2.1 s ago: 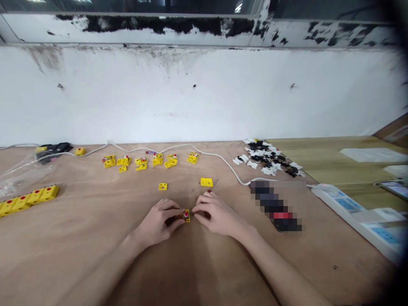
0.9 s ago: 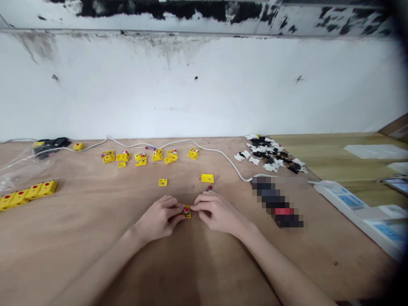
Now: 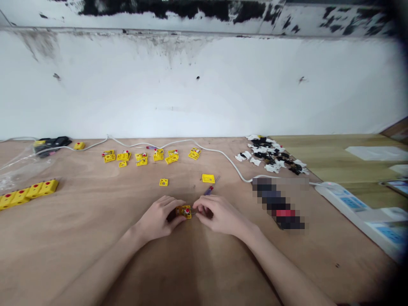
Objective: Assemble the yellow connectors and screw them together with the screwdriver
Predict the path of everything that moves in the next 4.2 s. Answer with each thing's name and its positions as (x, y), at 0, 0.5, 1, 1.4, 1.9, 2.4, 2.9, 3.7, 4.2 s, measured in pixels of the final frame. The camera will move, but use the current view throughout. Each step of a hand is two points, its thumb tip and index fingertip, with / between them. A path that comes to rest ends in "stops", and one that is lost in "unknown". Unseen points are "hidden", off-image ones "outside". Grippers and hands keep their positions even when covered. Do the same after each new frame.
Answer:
yellow connector base with red button: (184, 212) (185, 212) (192, 223) stops
small yellow inner plate: (163, 183) (163, 183) (163, 181) (170, 196) (177, 200) (186, 207) (196, 217) stops
left hand: (184, 217)/(188, 207) (185, 219)/(185, 216) (167, 193)/(170, 185) (171, 199)/(176, 190) (177, 205)/(179, 201) (186, 215)/(185, 209) (185, 230)/(191, 202) (187, 230)/(193, 208) (194, 227)/(194, 219)
right hand: (200, 213)/(193, 211) (212, 185)/(207, 177) (215, 182)/(209, 179) (212, 183)/(206, 176) (210, 187)/(203, 183) (190, 214)/(184, 206) (198, 224)/(192, 213) (195, 226)/(191, 219) (199, 219)/(194, 211)

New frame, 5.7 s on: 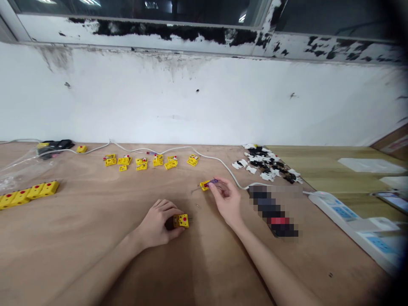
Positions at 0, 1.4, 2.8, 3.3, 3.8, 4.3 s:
purple and red screwdriver: (207, 184) (197, 197) (190, 203) (187, 203) (185, 204) (177, 199)
left hand: (183, 230)/(185, 217) (177, 214)/(179, 217) (183, 228)/(187, 217) stops
right hand: (210, 184)/(213, 179) (204, 194)/(206, 186) (200, 203)/(200, 190) (197, 204)/(196, 192) (194, 204)/(191, 192) (187, 199)/(182, 189)

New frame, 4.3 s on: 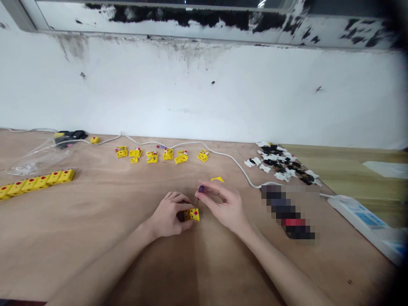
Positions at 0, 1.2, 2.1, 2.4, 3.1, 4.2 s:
purple and red screwdriver: (200, 192) (204, 193) (203, 195) (201, 195) (206, 193) (209, 187)
left hand: (194, 222)/(199, 211) (194, 223)/(199, 213) (195, 223)/(200, 212) (195, 222)/(200, 212) (195, 222)/(199, 213) (189, 204)/(191, 201)
right hand: (201, 193)/(197, 183) (204, 194)/(197, 184) (201, 195)/(197, 190) (202, 194)/(197, 189) (208, 185)/(208, 181) (216, 181)/(216, 178)

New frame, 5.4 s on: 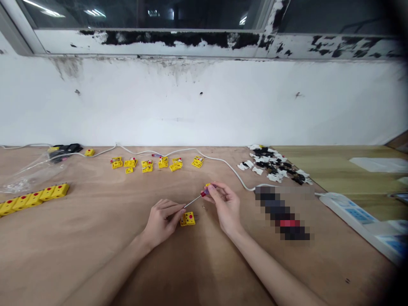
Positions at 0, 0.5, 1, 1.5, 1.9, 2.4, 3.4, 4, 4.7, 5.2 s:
purple and red screwdriver: (203, 194) (205, 192) (206, 193) (203, 202) (200, 204) (198, 205) (192, 208) (193, 206) (194, 211) (194, 211)
left hand: (184, 211)/(189, 209) (184, 211)/(188, 210) (190, 219)/(189, 205) (191, 226)/(192, 214) stops
right hand: (209, 187)/(210, 185) (211, 186)/(212, 184) (212, 186)/(213, 183) (205, 195)/(206, 189) (203, 200)/(201, 190) (198, 207)/(193, 197) (195, 214)/(187, 201) (195, 210)/(185, 198) stops

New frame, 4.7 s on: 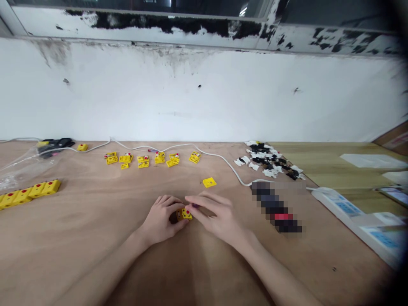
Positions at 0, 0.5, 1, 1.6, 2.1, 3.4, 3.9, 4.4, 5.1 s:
yellow outer cover with hole: (209, 182) (209, 182) (209, 182) (209, 182) (209, 182) (209, 182) (209, 184) (208, 187) (204, 191)
purple and red screwdriver: (192, 207) (191, 207) (195, 202) (195, 201) (193, 204) hidden hidden hidden (232, 190)
right hand: (193, 206)/(184, 195) (194, 208)/(182, 195) (195, 208)/(184, 190) (194, 207)/(184, 191) (194, 206)/(185, 199) (220, 182)/(214, 179) (211, 179)/(212, 188) (224, 186)/(212, 176) (206, 196)/(201, 185)

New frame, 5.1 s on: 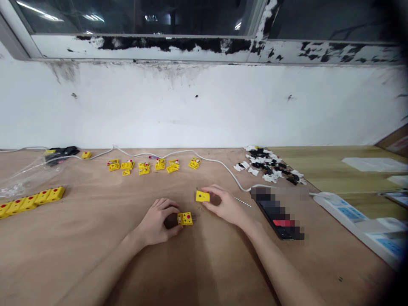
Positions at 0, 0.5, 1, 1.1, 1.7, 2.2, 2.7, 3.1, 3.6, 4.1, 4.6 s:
yellow outer cover with hole: (203, 196) (184, 211) (187, 216) (187, 217) (185, 218) (186, 218) (186, 219) (184, 219) (185, 218) (184, 219) (188, 220)
purple and red screwdriver: (234, 197) (234, 197) (234, 197) (234, 197) (234, 197) (234, 197) (234, 197) (223, 192) (212, 190) (210, 191) (201, 198)
left hand: (180, 226)/(183, 215) (187, 226)/(189, 212) (185, 224)/(187, 210) (184, 224)/(189, 210) (182, 224)/(187, 215) (182, 223)/(188, 212) (183, 224)/(187, 214) (182, 228)/(186, 216) (181, 229)/(185, 216) (186, 230)/(186, 210) (187, 221)/(189, 222)
right hand: (205, 201)/(200, 191) (178, 218)/(185, 204) (189, 205)/(198, 223) (190, 206)/(200, 223) (187, 212)/(187, 214) (188, 229)/(191, 218) (187, 227)/(188, 216) (224, 193)/(218, 189) (212, 186)/(213, 177) (213, 186)/(214, 177) (206, 194)/(208, 184)

